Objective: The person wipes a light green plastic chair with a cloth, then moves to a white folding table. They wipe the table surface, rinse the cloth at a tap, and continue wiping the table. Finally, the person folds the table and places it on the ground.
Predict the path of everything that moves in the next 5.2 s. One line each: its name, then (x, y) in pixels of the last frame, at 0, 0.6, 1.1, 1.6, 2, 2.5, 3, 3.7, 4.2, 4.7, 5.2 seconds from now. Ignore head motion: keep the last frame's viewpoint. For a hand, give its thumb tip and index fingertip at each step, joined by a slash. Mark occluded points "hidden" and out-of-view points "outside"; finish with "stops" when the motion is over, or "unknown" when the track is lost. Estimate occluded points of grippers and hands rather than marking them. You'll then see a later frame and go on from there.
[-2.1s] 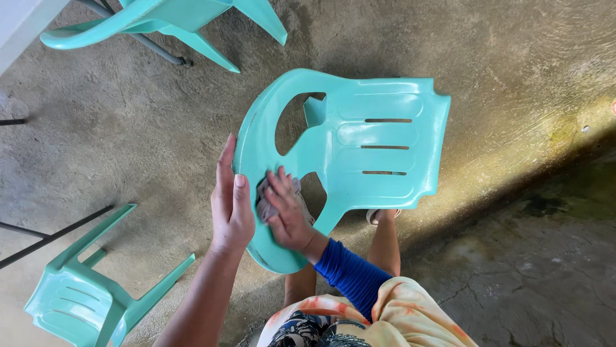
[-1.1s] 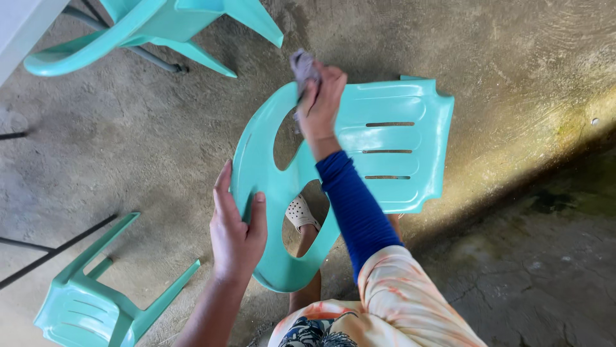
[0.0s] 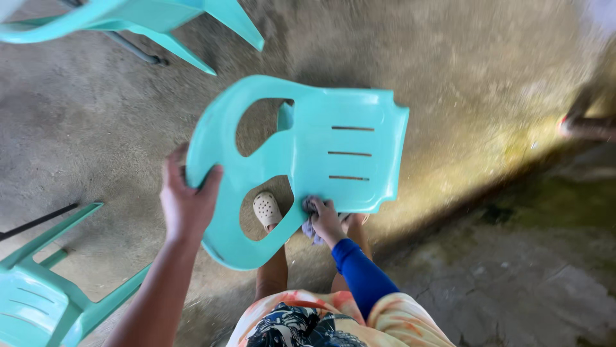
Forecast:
light green plastic chair: (303, 159) (286, 245) (180, 285) (68, 317) (45, 322) (10, 336) outside outside outside outside outside
light green plastic chair: (43, 299) (43, 299) (43, 299) (43, 299) (43, 299) (70, 300) outside outside outside stops
gray cloth: (315, 220) (382, 242) (242, 288) (148, 307) (125, 325) outside outside outside outside outside outside
left hand: (218, 170)/(189, 149) (221, 264)/(222, 271) (151, 340)/(165, 334) outside/(143, 329) outside outside outside outside outside outside outside
right hand: (316, 212)/(312, 199) (388, 199)/(351, 233) (225, 279)/(222, 281) (111, 302)/(131, 304) (97, 320)/(108, 323) (38, 337)/(39, 342) outside outside outside outside outside

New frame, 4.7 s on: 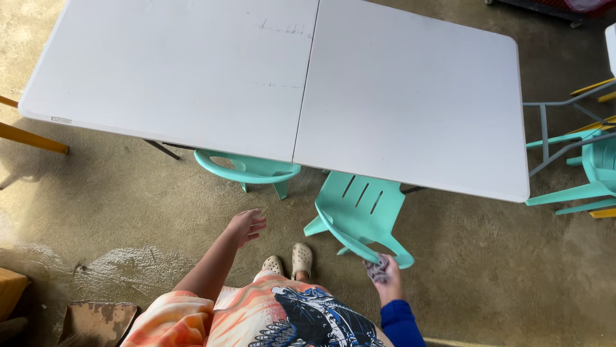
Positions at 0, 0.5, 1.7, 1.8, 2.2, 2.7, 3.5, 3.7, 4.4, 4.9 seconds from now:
light green plastic chair: (359, 214) (348, 181) hidden hidden hidden hidden hidden hidden hidden hidden
gray cloth: (377, 269) (357, 216) (2, 41) outside outside outside outside outside outside outside
left hand: (257, 211)/(259, 210) (211, 191)/(215, 190) outside outside outside outside outside outside outside outside
right hand: (384, 250)/(377, 248) (360, 196)/(347, 200) (3, 7)/outside outside outside outside outside outside outside outside

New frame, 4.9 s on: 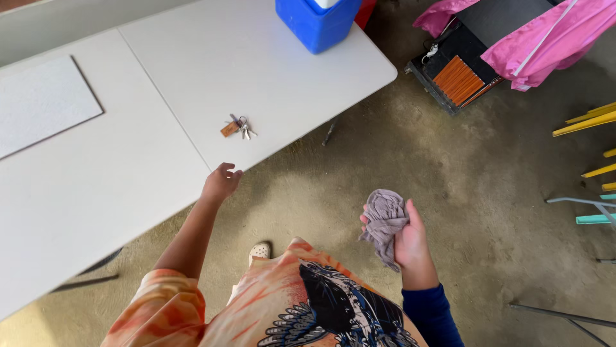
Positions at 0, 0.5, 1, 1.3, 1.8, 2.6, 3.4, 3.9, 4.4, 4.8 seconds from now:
gray cloth: (384, 222) (480, 161) (519, 68) (567, 62) (606, 54) (614, 36) outside outside outside outside
bunch of keys with brown tag: (238, 127) (248, 130) (358, 68) outside outside outside outside outside outside hidden
left hand: (239, 175)/(230, 170) (251, 141)/(232, 138) (358, 76)/(352, 74) outside outside outside outside outside outside outside
right hand: (410, 200)/(376, 199) (506, 143)/(474, 143) (544, 51)/(514, 54) (597, 50)/(567, 52) outside/(605, 45) outside/(612, 27) outside outside outside outside

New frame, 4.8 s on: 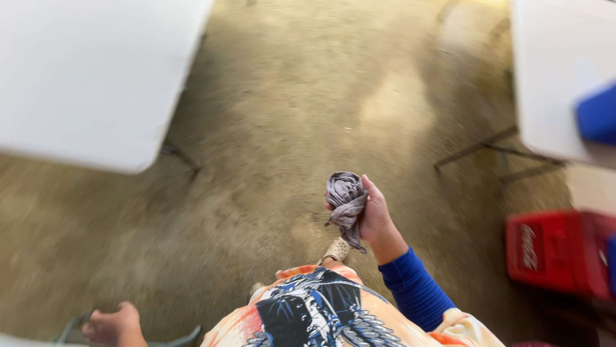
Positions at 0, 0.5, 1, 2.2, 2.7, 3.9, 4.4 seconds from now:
gray cloth: (346, 204) (516, 166) (523, 108) outside outside outside outside
blue cooler with white lid: (599, 116) (599, 116) (599, 116) outside outside outside outside
left hand: (119, 297)/(88, 311) (414, 150)/(414, 150) (541, 97)/(542, 108) outside outside outside outside
right hand: (364, 174)/(335, 181) (555, 154)/(520, 141) (581, 134)/(585, 129) outside outside outside outside

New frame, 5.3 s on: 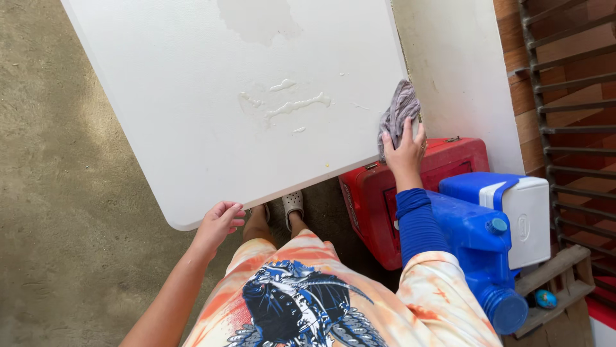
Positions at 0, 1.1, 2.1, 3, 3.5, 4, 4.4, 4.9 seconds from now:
gray cloth: (400, 116) (314, 167) (341, 174) (337, 169) (331, 181) (377, 118) (184, 194) (397, 86)
left hand: (237, 205)/(241, 207) (230, 231)/(237, 228) (240, 206)/(179, 194) (245, 205)/(179, 193) (244, 207)/(178, 196) (243, 206)/(179, 195) (169, 195)/(142, 203) (186, 186)/(150, 194)
right hand: (386, 136)/(410, 119) (325, 153)/(329, 140) (332, 169)/(334, 166) (331, 166)/(332, 163) (330, 172)/(332, 169) (353, 128)/(368, 103) (203, 220)/(179, 213) (379, 89)/(394, 66)

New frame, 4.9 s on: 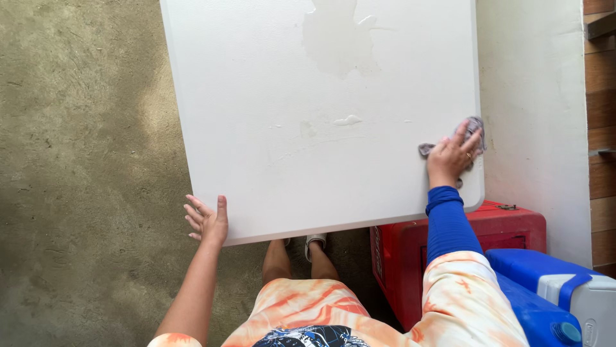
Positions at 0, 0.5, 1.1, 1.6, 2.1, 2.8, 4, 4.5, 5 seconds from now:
gray cloth: (466, 140) (285, 129) (191, 143) (355, 149) (361, 48) outside (364, 18) outside (245, 89)
left hand: (225, 198)/(188, 198) (216, 202)/(199, 194) (123, 173)/(148, 176) (175, 86)/(192, 97) (162, 50)/(183, 71) (88, 57)/(100, 62) (172, 9)/(179, 19) outside/(135, 1) outside
right hand: (444, 139)/(466, 119) (265, 142)/(268, 115) (198, 155)/(198, 129) (339, 151)/(362, 146) (344, 58)/(367, 46) (174, 19)/outside (355, 20)/(378, 3) outside (248, 98)/(265, 90)

